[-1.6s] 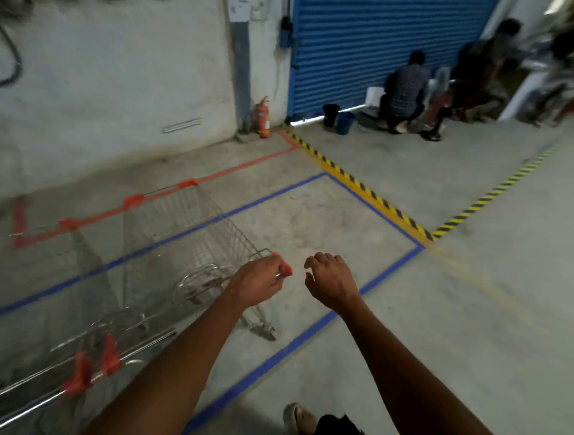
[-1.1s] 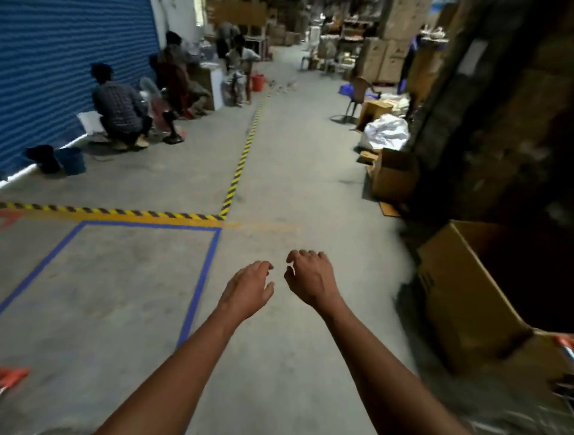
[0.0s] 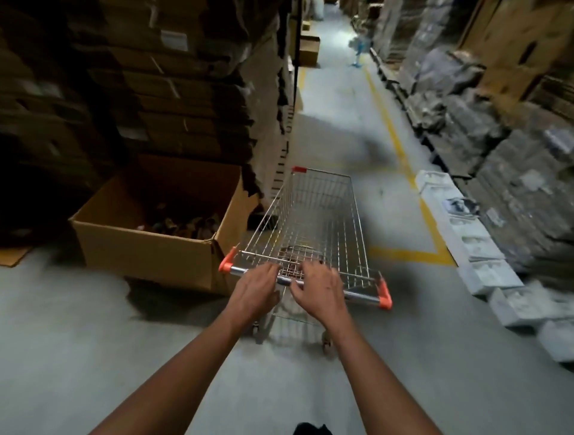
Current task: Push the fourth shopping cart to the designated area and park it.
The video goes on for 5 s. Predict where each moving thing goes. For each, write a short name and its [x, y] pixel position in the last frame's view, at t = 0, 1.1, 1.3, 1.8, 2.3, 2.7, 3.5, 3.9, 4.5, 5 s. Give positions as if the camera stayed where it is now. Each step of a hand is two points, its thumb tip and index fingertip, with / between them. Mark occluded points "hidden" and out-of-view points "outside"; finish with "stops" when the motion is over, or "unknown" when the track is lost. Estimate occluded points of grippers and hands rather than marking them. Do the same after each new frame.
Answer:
wire shopping cart with one red front corner: [309, 247] [337, 219] [345, 207] [350, 195] [357, 200] [365, 209] [380, 211] [370, 216] [350, 226] [326, 237]
left hand: [275, 296]/[279, 270] [338, 253]/[331, 253] [352, 239]/[345, 240] [372, 225]/[364, 226] [411, 222]/[403, 225] [438, 223]/[436, 226] [449, 204]/[448, 208] [427, 189]/[426, 196] [393, 184]/[394, 192] [355, 190]/[360, 196]
right hand: [291, 279]/[301, 272] [376, 256]/[378, 257] [381, 241]/[387, 240] [398, 222]/[402, 221] [423, 213]/[419, 208] [440, 208]/[433, 202] [437, 191]/[430, 185] [409, 180]/[403, 174] [374, 176]/[366, 174] [335, 185]/[327, 182]

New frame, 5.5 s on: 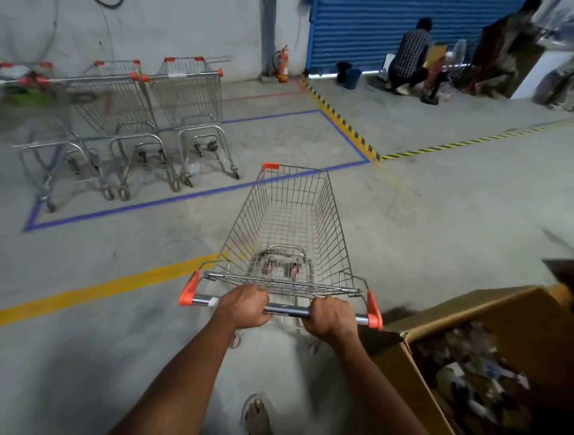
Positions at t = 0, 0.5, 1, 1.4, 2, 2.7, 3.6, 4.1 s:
wire shopping cart with one red front corner: [285, 247] [306, 199] [305, 162] [301, 137] [289, 112] [272, 90] [259, 81] [260, 82]
left hand: [269, 313]/[258, 309] [305, 228]/[296, 228] [321, 171]/[312, 174] [318, 139]/[311, 143] [304, 109]/[299, 112] [277, 84]/[275, 85] [263, 71]/[260, 72] [264, 72]/[262, 74]
right hand: [302, 311]/[316, 315] [331, 226]/[341, 228] [338, 169]/[345, 171] [333, 135]/[339, 137] [317, 106]/[323, 107] [294, 82]/[298, 83] [278, 69]/[282, 69] [278, 71]/[284, 70]

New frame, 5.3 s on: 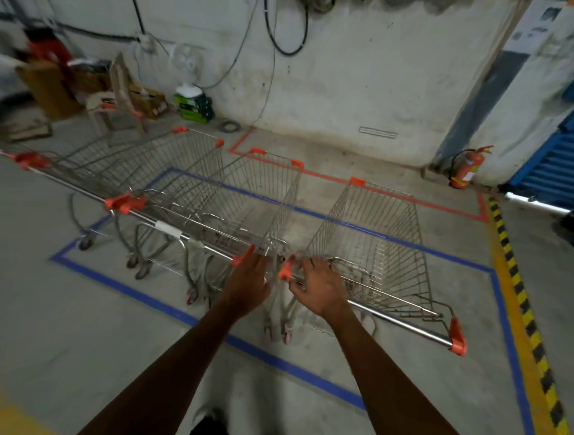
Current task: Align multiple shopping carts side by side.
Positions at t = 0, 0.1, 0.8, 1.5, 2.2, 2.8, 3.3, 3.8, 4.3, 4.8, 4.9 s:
wire shopping cart with red corners: [238, 220] [238, 220] [248, 216] [252, 218] [259, 220] [259, 219] [261, 221] [275, 222] stops
wire shopping cart with red corners: [143, 184] [143, 184] [143, 184] [143, 184] [143, 184] [143, 184] [143, 184] [143, 184] [164, 188] [171, 190] [172, 188]
left hand: [268, 284]/[272, 258] [251, 280]/[254, 252] [187, 258]/[199, 241] [212, 250]/[215, 240] [218, 254]/[221, 245] [218, 252]/[219, 245] [186, 236]/[191, 225] [76, 208]/[84, 195] [67, 201]/[77, 183] [68, 187]/[73, 185] [65, 185]/[70, 183]
right hand: [290, 278]/[300, 267] [269, 271]/[276, 259] [204, 251]/[218, 250] [215, 241]/[237, 250] [216, 247]/[240, 256] [221, 244]/[241, 259] [208, 223]/[220, 232] [103, 198]/[115, 197] [76, 191]/[89, 186] [71, 187]/[90, 192] [60, 182]/[86, 191]

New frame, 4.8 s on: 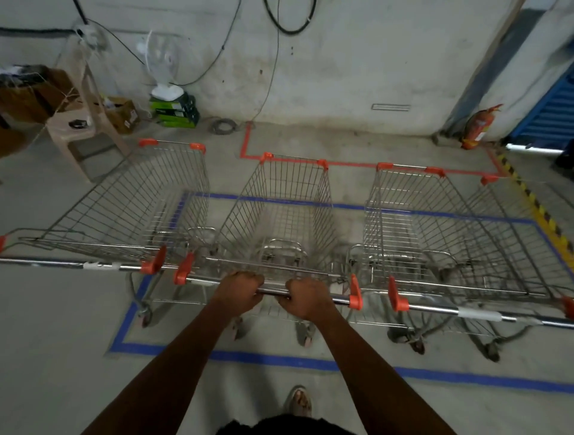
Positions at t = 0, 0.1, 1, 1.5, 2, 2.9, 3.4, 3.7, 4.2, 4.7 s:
wire shopping cart with red corners: [280, 235] [282, 233] [304, 234] [302, 234] [313, 234] stops
wire shopping cart with red corners: [139, 215] [139, 215] [139, 215] [139, 215] [139, 215] [154, 215] [158, 219] [170, 221] [183, 221] [184, 222]
left hand: [262, 292]/[259, 285] [254, 290]/[248, 282] [276, 290]/[271, 285] [275, 298]/[272, 286] [188, 278]/[187, 260] [86, 273]/[90, 263] [81, 277]/[83, 266] [91, 276]/[98, 271] [115, 272]/[119, 266] [113, 277]/[119, 270]
right hand: [276, 294]/[290, 290] [270, 294]/[290, 291] [305, 295]/[327, 294] [307, 278]/[320, 288] [209, 259]/[218, 257] [102, 270]/[113, 260] [76, 270]/[115, 265] [97, 272]/[134, 268] [118, 269]/[149, 269] [119, 275]/[150, 274]

